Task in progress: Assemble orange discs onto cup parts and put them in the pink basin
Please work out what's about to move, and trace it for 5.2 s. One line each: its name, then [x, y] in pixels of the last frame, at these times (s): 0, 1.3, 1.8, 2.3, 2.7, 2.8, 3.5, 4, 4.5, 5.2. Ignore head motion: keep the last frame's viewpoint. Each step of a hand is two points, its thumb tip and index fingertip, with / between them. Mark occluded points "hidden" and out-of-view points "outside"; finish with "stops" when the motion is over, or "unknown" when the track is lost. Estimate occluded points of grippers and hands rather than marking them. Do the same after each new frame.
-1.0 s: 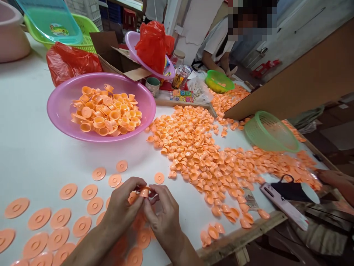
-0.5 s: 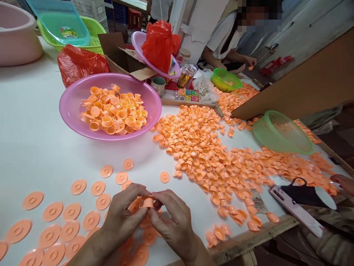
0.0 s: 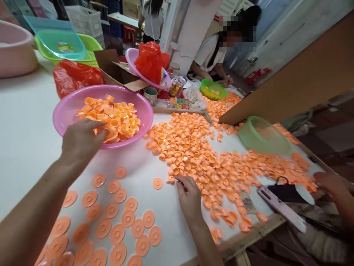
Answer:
orange disc: [158, 183] [155, 191] [158, 189] hidden hidden hidden hidden hidden hidden hidden
orange disc: [121, 172] [121, 172] [121, 172] [121, 172] [144, 182] [151, 182] hidden hidden hidden hidden
orange disc: [114, 186] [114, 186] [114, 186] [114, 186] [114, 186] [114, 186] [114, 186] [114, 186] [145, 177] [149, 180]
left hand: [106, 127]/[104, 121] [153, 188]/[158, 189] [154, 189]/[155, 193] [105, 133]/[106, 133] [138, 184]/[141, 185] [147, 187]/[150, 188] [147, 180]/[148, 184] [94, 128]/[91, 120] [141, 178]/[142, 183] [150, 176]/[152, 179]
right hand: [179, 179]/[174, 177] [161, 193]/[155, 196] [161, 195]/[154, 197] [166, 167]/[167, 171] [158, 178]/[154, 180] [156, 183]/[151, 188] [151, 188]/[145, 190] [175, 172]/[173, 173] [158, 180]/[154, 182] [155, 182]/[147, 181]

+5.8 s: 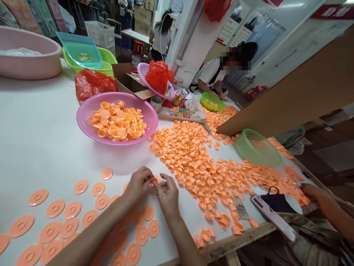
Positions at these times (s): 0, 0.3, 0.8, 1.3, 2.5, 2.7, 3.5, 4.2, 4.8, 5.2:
orange cup part: [156, 180] [151, 191] hidden hidden hidden hidden hidden hidden hidden hidden
orange disc: [107, 174] [107, 174] [107, 174] [119, 167] [150, 179] hidden hidden hidden hidden hidden
orange cup part: hidden hidden [173, 166] [162, 173] [151, 178] hidden hidden hidden hidden hidden
orange disc: [127, 188] [127, 188] [127, 188] [127, 188] [127, 188] [127, 188] [127, 188] [137, 177] stops
orange cup part: hidden hidden hidden hidden hidden hidden hidden [164, 176] [142, 177] [141, 176]
left hand: [151, 177]/[154, 181] [153, 190]/[156, 181] [116, 131]/[112, 127] [120, 170]/[124, 168] [147, 177]/[148, 179] [147, 177]/[146, 180] [123, 157]/[127, 153] [132, 181]/[140, 175] [139, 178]/[143, 172] [137, 178]/[139, 179]
right hand: [157, 181]/[158, 176] [156, 192]/[153, 184] [168, 168]/[168, 164] [164, 171]/[163, 172] [154, 178]/[153, 179] [152, 178]/[153, 178] [178, 173]/[176, 170] [165, 174]/[162, 175] [146, 176]/[144, 179] [143, 176]/[140, 179]

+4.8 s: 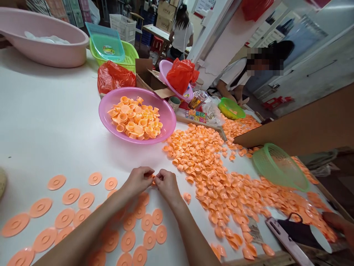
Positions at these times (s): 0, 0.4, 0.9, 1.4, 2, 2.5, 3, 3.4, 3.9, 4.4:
orange disc: [144, 199] [144, 199] [144, 199] [158, 190] [158, 187] [158, 186] hidden hidden hidden hidden
orange cup part: hidden [178, 199] [180, 203] [166, 192] [160, 188] [160, 186] hidden hidden hidden hidden
orange disc: [139, 211] [139, 211] [139, 211] [139, 211] [139, 211] [139, 211] [139, 211] [152, 192] [152, 187] [152, 183]
orange cup part: hidden hidden hidden hidden hidden hidden [170, 191] [178, 192] [155, 187] [154, 183]
left hand: [151, 179]/[155, 174] [150, 179]/[151, 181] [139, 138]/[142, 131] [157, 189]/[158, 189] [157, 187]/[156, 193] [157, 187]/[156, 191] [146, 147]/[146, 140] [149, 188]/[152, 189] [151, 189]/[153, 187] [151, 182]/[149, 188]
right hand: [158, 178]/[157, 181] [155, 178]/[152, 180] [184, 199]/[177, 196] [168, 189]/[167, 192] [163, 190]/[161, 189] [163, 187]/[159, 185] [169, 195]/[167, 184] [181, 190]/[176, 187] [159, 185]/[157, 188] [157, 185]/[155, 190]

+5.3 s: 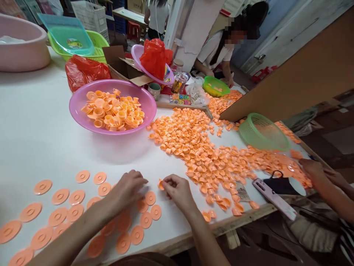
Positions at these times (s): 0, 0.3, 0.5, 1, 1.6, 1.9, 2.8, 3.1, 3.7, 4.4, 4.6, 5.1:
orange disc: [150, 198] [154, 189] [154, 190] [154, 188] [154, 182] hidden hidden hidden hidden hidden hidden hidden
orange cup part: [161, 185] [161, 188] [158, 190] [156, 188] [154, 180] hidden hidden hidden hidden hidden hidden hidden
orange disc: [143, 205] [143, 205] [143, 205] [143, 205] [143, 205] [143, 205] [150, 184] [150, 179] [151, 178] [134, 133] hidden hidden
orange cup part: hidden hidden hidden hidden hidden [205, 189] [153, 183] [153, 179] [152, 178] [133, 130] hidden hidden
orange disc: [156, 212] [156, 212] [156, 212] [156, 212] [156, 212] [156, 212] [156, 212] [156, 212] [156, 212] [156, 212] [156, 212] [161, 197]
orange cup part: hidden hidden hidden hidden hidden hidden [181, 179] [181, 179] [181, 179] [182, 183] [182, 184] [168, 205]
left hand: [142, 191]/[149, 184] [144, 189]/[151, 185] [137, 196]/[149, 186] [151, 188]/[154, 187] [149, 174]/[146, 179] [117, 108]/[112, 105] [147, 185]/[150, 186] [149, 182]/[150, 180] [147, 182]/[146, 186] [129, 135]/[128, 142] [135, 124]/[131, 117] [156, 197]/[158, 197]
right hand: [163, 180]/[164, 184] [161, 185]/[163, 188] [160, 185]/[160, 188] [159, 186]/[159, 190] [173, 184]/[171, 185] [210, 189]/[205, 184] [156, 182]/[156, 185] [156, 182]/[157, 185] [157, 180]/[156, 183] [180, 175]/[180, 171] [184, 182]/[180, 180] [169, 201]/[169, 202]

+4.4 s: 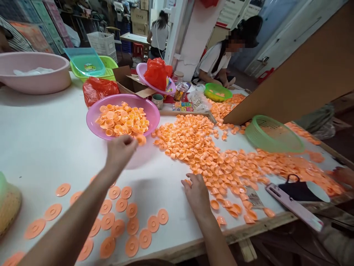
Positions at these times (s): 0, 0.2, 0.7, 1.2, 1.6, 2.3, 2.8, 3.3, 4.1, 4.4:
orange disc: [163, 216] [163, 216] [168, 202] [164, 199] [166, 196] hidden hidden hidden hidden hidden
orange cup part: [187, 187] [188, 188] [174, 209] [167, 199] [167, 195] hidden hidden hidden hidden hidden
orange disc: [153, 223] [153, 223] [153, 223] [153, 223] [153, 223] [153, 223] [161, 197] [160, 193] hidden hidden
orange cup part: hidden hidden hidden hidden hidden [194, 205] [168, 202] [162, 193] hidden hidden
left hand: [136, 142]/[136, 148] [141, 132]/[138, 127] [163, 201]/[165, 202] [163, 201]/[167, 202] [163, 198]/[161, 203] [150, 199]/[156, 193] [158, 199]/[162, 197] [159, 196]/[161, 194] [134, 126]/[132, 121] [120, 197]/[126, 196]
right hand: [185, 180]/[185, 176] [190, 187]/[185, 185] [175, 205]/[176, 207] [171, 200]/[170, 203] [168, 198]/[166, 203] [196, 202]/[194, 202] [170, 199]/[170, 202] [166, 195]/[166, 199] [190, 175]/[193, 178] [188, 177]/[191, 185]

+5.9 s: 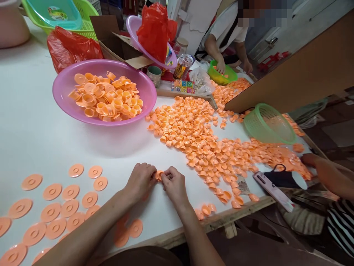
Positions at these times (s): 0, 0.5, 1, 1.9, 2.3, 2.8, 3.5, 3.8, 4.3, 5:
orange disc: hidden hidden [142, 195] [150, 174] [150, 173] [149, 169] hidden hidden hidden hidden
orange cup part: hidden hidden [197, 164] [156, 175] [151, 174] [150, 167] hidden hidden hidden hidden
orange disc: hidden hidden hidden hidden hidden hidden [130, 196] [148, 178] [147, 174] hidden
orange cup part: hidden hidden hidden hidden hidden hidden [168, 178] [155, 182] [149, 175] hidden
left hand: [154, 176]/[154, 179] [156, 174]/[155, 178] [128, 102]/[127, 103] [147, 177]/[150, 173] [148, 173]/[149, 172] [143, 163]/[142, 169] [123, 195]/[132, 196] [145, 179]/[149, 178] [146, 177]/[149, 176] [121, 114]/[119, 109]
right hand: [162, 173]/[164, 178] [161, 172]/[162, 178] [191, 161]/[194, 162] [157, 172]/[158, 174] [155, 172]/[155, 175] [168, 162]/[166, 165] [171, 175]/[170, 177] [159, 178]/[157, 181] [153, 174]/[152, 180] [174, 170]/[171, 170]

